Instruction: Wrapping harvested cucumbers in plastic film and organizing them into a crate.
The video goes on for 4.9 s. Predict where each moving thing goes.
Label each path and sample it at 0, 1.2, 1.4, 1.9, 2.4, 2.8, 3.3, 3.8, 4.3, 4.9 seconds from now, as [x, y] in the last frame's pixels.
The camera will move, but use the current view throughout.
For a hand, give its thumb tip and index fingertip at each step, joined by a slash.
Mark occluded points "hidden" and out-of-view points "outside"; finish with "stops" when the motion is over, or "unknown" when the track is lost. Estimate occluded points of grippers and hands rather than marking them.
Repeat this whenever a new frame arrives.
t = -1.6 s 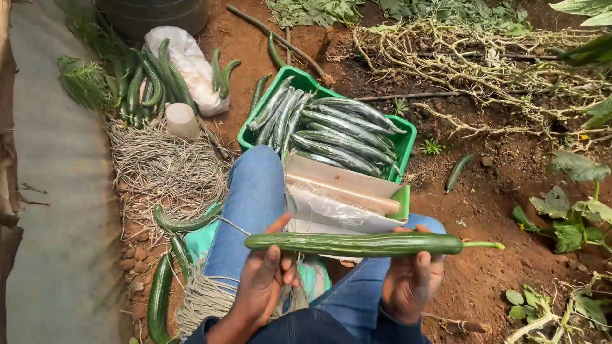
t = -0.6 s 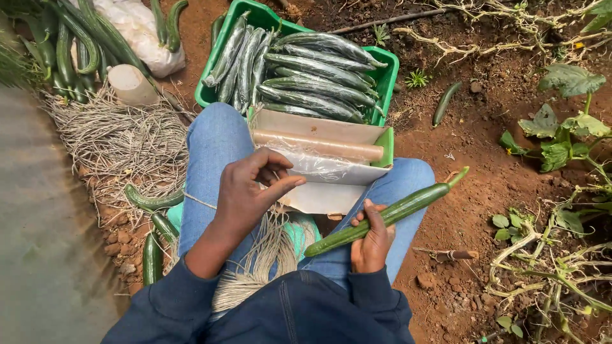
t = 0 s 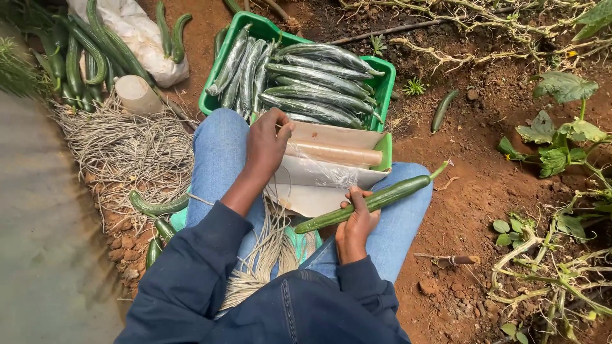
long straight cucumber: [365, 204] [327, 186] [332, 186] [337, 183] [349, 164] [327, 189] [297, 233] [278, 244] [259, 231] [257, 215]
left hand: [293, 126]/[288, 129] [250, 254]/[252, 253] [297, 212]/[296, 211] [282, 211]/[263, 200] [279, 200]/[286, 190] [260, 215]/[266, 200] [249, 240]/[258, 232] [223, 252]/[235, 252] [199, 242]/[202, 254] [298, 210]/[295, 194]
right hand: [353, 190]/[365, 195] [318, 186]/[322, 181] [335, 182]/[331, 179] [335, 181]/[330, 174] [341, 196]/[318, 195] [381, 246]/[358, 259] [304, 236]/[300, 217] [289, 234]/[282, 235] [300, 221]/[293, 196] [320, 215]/[320, 195]

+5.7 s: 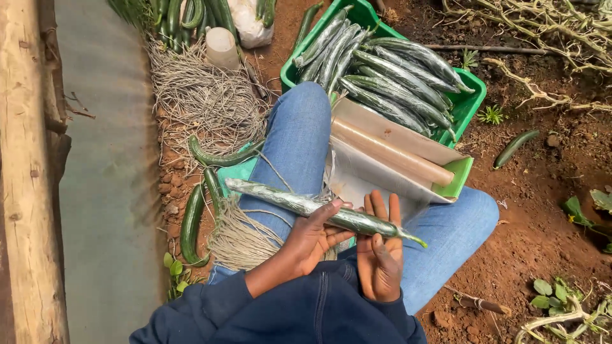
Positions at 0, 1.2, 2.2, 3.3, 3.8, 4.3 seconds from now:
long straight cucumber: [314, 208] [274, 254] [168, 229] [238, 170] [269, 201] [451, 83]
left hand: [337, 204]/[348, 204] [273, 240]/[271, 257] [157, 217]/[175, 206] [247, 155]/[258, 169] [115, 62]/[133, 85] [99, 116]/[106, 143]
right hand: [377, 233]/[393, 198] [327, 296]/[352, 237] [353, 309]/[361, 262] [313, 219]/[304, 210] [350, 209]/[329, 219] [434, 59]/[431, 61]

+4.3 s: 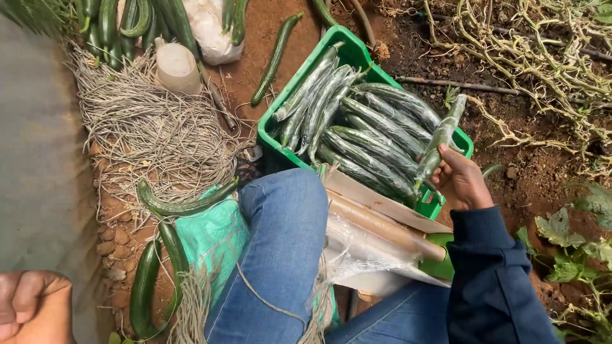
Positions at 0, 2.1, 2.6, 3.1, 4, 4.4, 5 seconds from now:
long straight cucumber: [441, 140] [415, 111] stops
thick cucumber with curved tip: hidden [102, 57] [46, 42] outside outside outside [385, 321]
left hand: outside [122, 70]/[111, 74] [70, 62]/[81, 63] outside outside [316, 341]/[321, 334] outside

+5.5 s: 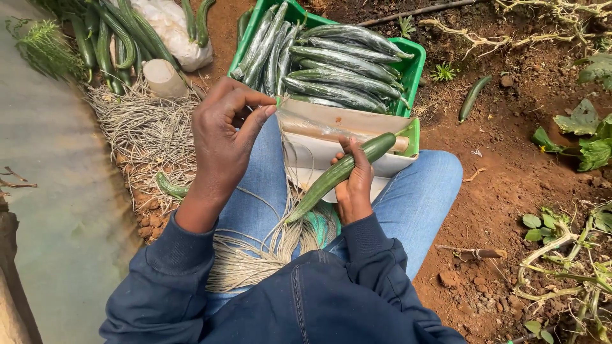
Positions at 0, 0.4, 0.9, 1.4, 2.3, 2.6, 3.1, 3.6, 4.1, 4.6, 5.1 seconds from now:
thick cucumber with curved tip: [339, 173] [371, 187] [432, 259] [429, 252] [447, 242] [433, 255] [406, 284] [430, 186] [352, 175] [350, 172] [351, 162]
left hand: [274, 101]/[272, 98] [248, 113]/[249, 110] [252, 244]/[255, 250] [316, 216]/[305, 195] [311, 224]/[311, 225] [268, 246]/[275, 249] [256, 246]/[259, 241] [257, 251]/[260, 251] [311, 200]/[307, 186] [299, 201]/[297, 186] [297, 191]/[292, 195]
right hand: [351, 139]/[353, 144] [374, 158]/[385, 157] [407, 257]/[414, 245] [406, 249]/[417, 238] [432, 233]/[442, 223] [412, 251]/[422, 239] [393, 297]/[393, 258] [429, 200]/[439, 163] [374, 177]/[365, 155] [368, 173]/[358, 155] [350, 189]/[343, 188]

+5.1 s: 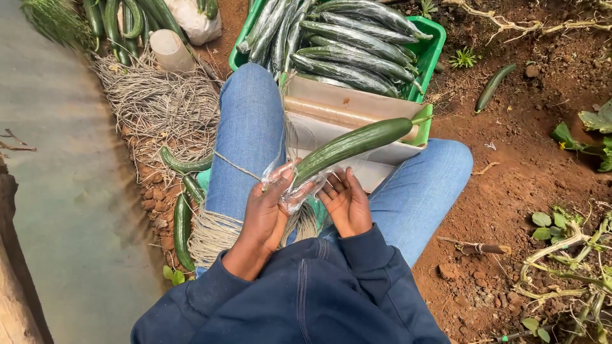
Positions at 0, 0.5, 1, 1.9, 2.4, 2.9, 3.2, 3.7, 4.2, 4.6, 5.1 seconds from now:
thick cucumber with curved tip: [352, 144] [328, 137] [313, 178] [264, 208] [277, 229] [281, 218] [259, 206] [256, 217] [261, 215] [273, 209] [191, 287]
left hand: [294, 171]/[289, 175] [275, 171]/[281, 162] [265, 195]/[277, 183] [217, 214]/[228, 207] [257, 226]/[255, 223] [251, 230]/[244, 227] [220, 218]/[225, 206] [310, 220]/[302, 184] [298, 210]/[302, 199] [273, 201]/[294, 196] [171, 280]/[195, 272]
right hand: [351, 174]/[344, 172] [361, 215]/[348, 220] [316, 185]/[323, 155] [296, 219]/[263, 193] [296, 237]/[272, 220] [297, 216]/[272, 211] [290, 213]/[280, 185] [308, 200]/[311, 185] [332, 197]/[336, 205] [325, 222]/[340, 182] outside

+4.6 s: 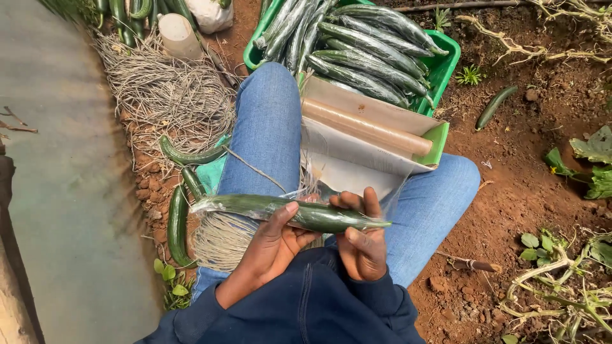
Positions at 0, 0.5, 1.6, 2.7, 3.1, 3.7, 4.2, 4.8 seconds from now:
thick cucumber with curved tip: [292, 212] [206, 288] [237, 87] [318, 23] stops
slender cucumber with short stem: hidden outside outside outside outside outside [544, 198] [429, 216]
cardboard box with plastic film roll: [368, 136] [368, 136] [368, 136] [368, 136] [368, 136] [346, 140] [418, 137] [418, 137]
left hand: [294, 205]/[313, 200] [188, 280]/[212, 272] outside [214, 9]/[210, 14] outside outside [482, 274]/[450, 269] [319, 181]/[312, 172]
right hand: [347, 231]/[366, 192] outside [285, 112]/[291, 76] [372, 86]/[374, 76] [359, 98]/[359, 84] [343, 104]/[336, 99] [359, 158]/[427, 83] [390, 204]/[400, 200]

